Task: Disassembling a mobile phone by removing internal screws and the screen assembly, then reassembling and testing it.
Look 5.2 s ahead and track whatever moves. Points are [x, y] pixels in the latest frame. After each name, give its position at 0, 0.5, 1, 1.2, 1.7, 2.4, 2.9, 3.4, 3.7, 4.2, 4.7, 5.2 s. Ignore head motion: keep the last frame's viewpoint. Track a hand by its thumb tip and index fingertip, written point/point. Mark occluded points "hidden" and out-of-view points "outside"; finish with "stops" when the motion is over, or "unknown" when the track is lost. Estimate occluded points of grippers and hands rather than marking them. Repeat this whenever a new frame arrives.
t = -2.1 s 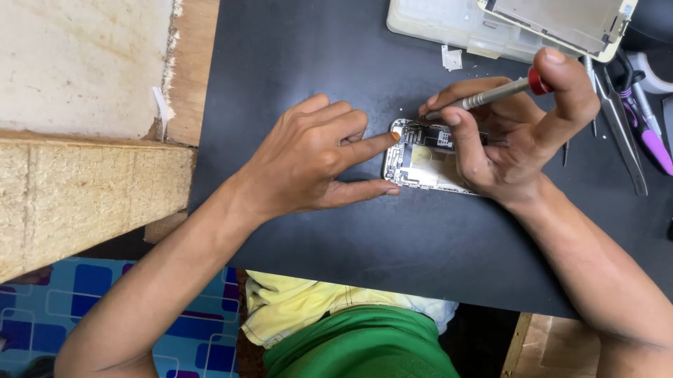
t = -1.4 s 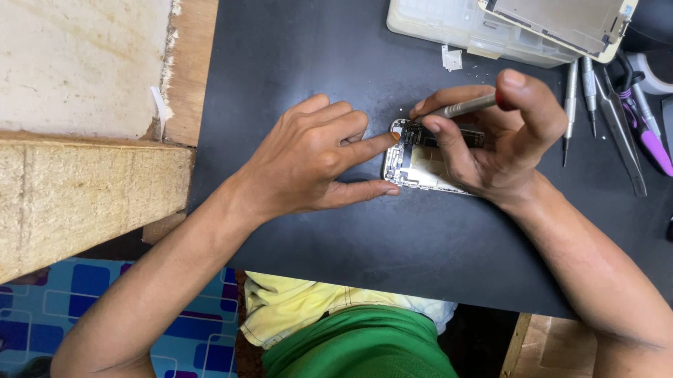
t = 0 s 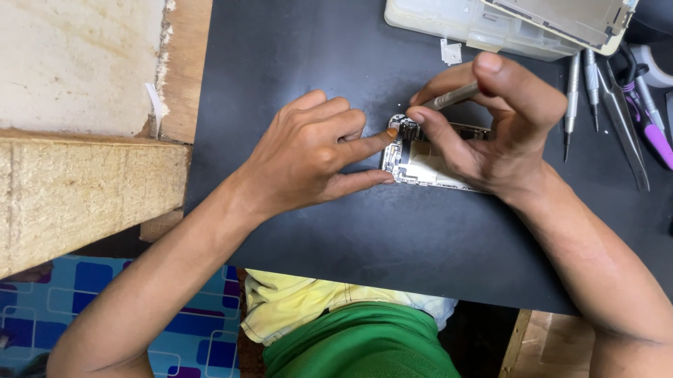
silver screwdriver with red cap: [450, 99] [448, 100] [455, 93] [452, 97] [462, 92] [494, 65] [474, 111] [513, 79] [512, 80] [488, 62] [494, 57] [489, 59]
left hand: [393, 176]/[389, 137] [392, 177]/[390, 136] [396, 178]/[391, 134] [395, 179]/[392, 131] [396, 175]/[394, 135] [396, 176]/[394, 127] [399, 173]/[394, 123] [400, 172]/[402, 125] stops
right hand: [413, 108]/[487, 71] [423, 115]/[481, 78] [427, 101]/[487, 63] [427, 111]/[489, 70] [421, 106]/[504, 65] [453, 71]/[477, 59] [431, 103]/[442, 109] [470, 82]/[506, 69] [462, 90]/[493, 76] [446, 75]/[469, 62] [450, 66]/[479, 49] [446, 70]/[474, 54]

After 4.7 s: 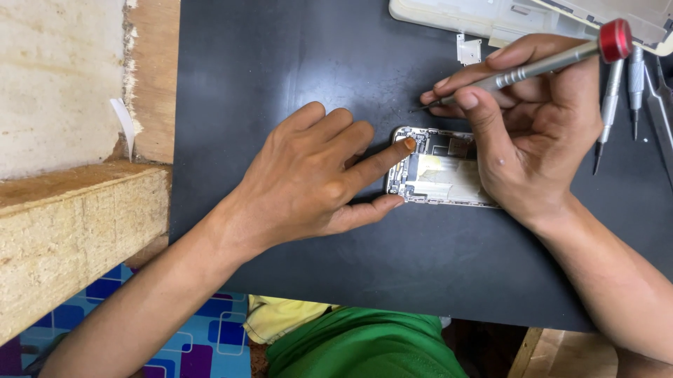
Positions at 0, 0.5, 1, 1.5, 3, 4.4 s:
silver screwdriver with red cap: [524, 72] [516, 74] [513, 95] [506, 91] [457, 126] [494, 117]
left hand: [401, 196]/[406, 144] [401, 196]/[407, 142] [400, 197]/[404, 144] [401, 196]/[404, 146] [402, 197]/[403, 147] [399, 185]/[382, 145]
right hand: [467, 81]/[505, 62] [462, 84]/[498, 66] [457, 100]/[595, 52] [451, 104]/[589, 28] [422, 124]/[487, 92] [450, 124]/[562, 89]

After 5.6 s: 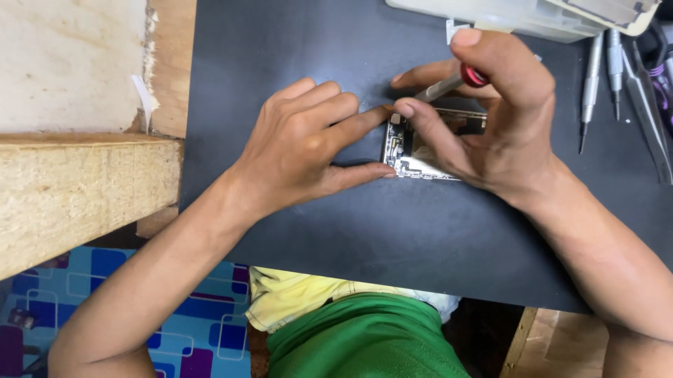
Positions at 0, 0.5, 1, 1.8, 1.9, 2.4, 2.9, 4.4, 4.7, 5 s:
silver screwdriver with red cap: [442, 87] [559, 75] [638, 67] [581, 58] [586, 85] hidden hidden [521, 131] [545, 149] [620, 184]
left hand: [398, 171]/[385, 111] [399, 171]/[389, 109] [402, 172]/[394, 109] [398, 179]/[390, 112] [398, 177]/[392, 110] [391, 186]/[384, 119] stops
right hand: [398, 99]/[468, 45] [469, 70]/[597, 3] [497, 35]/outside [502, 20]/outside [487, 30]/outside [480, 44]/outside [511, 41]/outside [462, 76]/[462, 53] [461, 69]/[453, 60] [471, 66]/[478, 20]

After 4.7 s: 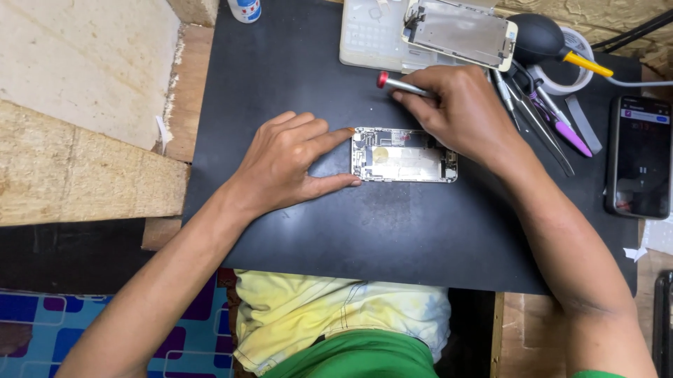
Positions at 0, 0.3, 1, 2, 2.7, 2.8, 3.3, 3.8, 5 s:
silver screwdriver with red cap: [421, 91] [432, 85] [532, 148] [513, 153] stops
white phone screen assembly: [460, 33] [460, 33] [460, 33] [472, 32] [385, 148] [373, 122] [281, 91] [290, 94] [298, 97]
black phone battery: hidden hidden hidden hidden hidden hidden [459, 29] [460, 25] [400, 165]
left hand: [360, 183]/[351, 131] [358, 181]/[349, 131] [365, 178]/[360, 133] [364, 181]/[356, 129] [353, 199]/[397, 102] [347, 208]/[383, 105] [332, 152]/[292, 70] [335, 155]/[297, 72] [341, 161]/[307, 78]
right hand: [398, 96]/[392, 91] [402, 90]/[401, 63] [523, 143]/[530, 130] [482, 82]/outside [426, 106]/[411, 98] [475, 107]/[440, 75] [496, 68]/[499, 18] [507, 52]/[482, 25] [435, 165]/[443, 172]

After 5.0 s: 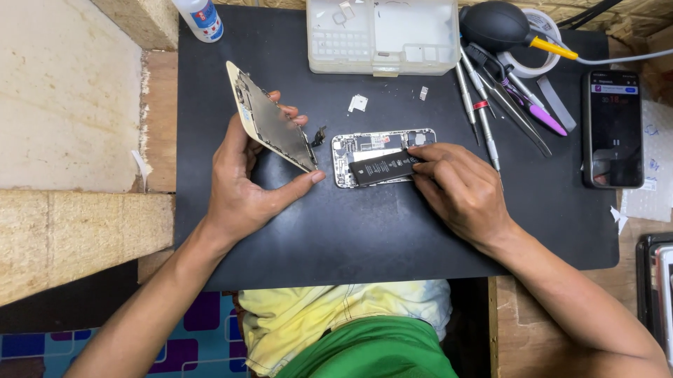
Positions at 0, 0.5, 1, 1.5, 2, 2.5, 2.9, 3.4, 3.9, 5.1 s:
white phone screen assembly: [271, 119] [273, 121] [272, 121] [275, 121] [287, 130] [300, 131] [301, 129] [309, 138] stops
left hand: [323, 178]/[277, 101] [323, 178]/[280, 105] [323, 179]/[278, 107] [324, 179]/[277, 102] [335, 190]/[297, 107] [344, 185]/[311, 108] [344, 186]/[313, 109] [345, 188]/[315, 113] [345, 186]/[314, 109] [344, 185]/[320, 116]
right hand: [415, 167]/[424, 173] [412, 167]/[419, 171] [412, 166]/[407, 157] [396, 185]/[390, 167] [389, 197]/[385, 166] [363, 182]/[365, 145] [361, 181]/[359, 148] [357, 182]/[355, 153] [357, 182]/[351, 151] [358, 181]/[356, 146]

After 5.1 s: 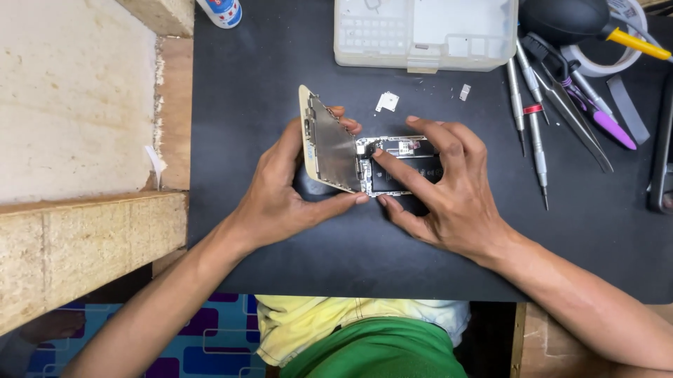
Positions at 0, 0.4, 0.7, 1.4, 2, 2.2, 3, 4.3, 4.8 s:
white phone screen assembly: [329, 144] [335, 141] [338, 142] [344, 145] [371, 143] stops
left hand: [363, 200]/[342, 121] [366, 196]/[345, 120] [368, 198]/[347, 117] [368, 201]/[345, 114] [373, 200]/[357, 113] [373, 199]/[357, 111] [374, 198]/[354, 109] [371, 200]/[357, 112] [371, 201]/[360, 114]

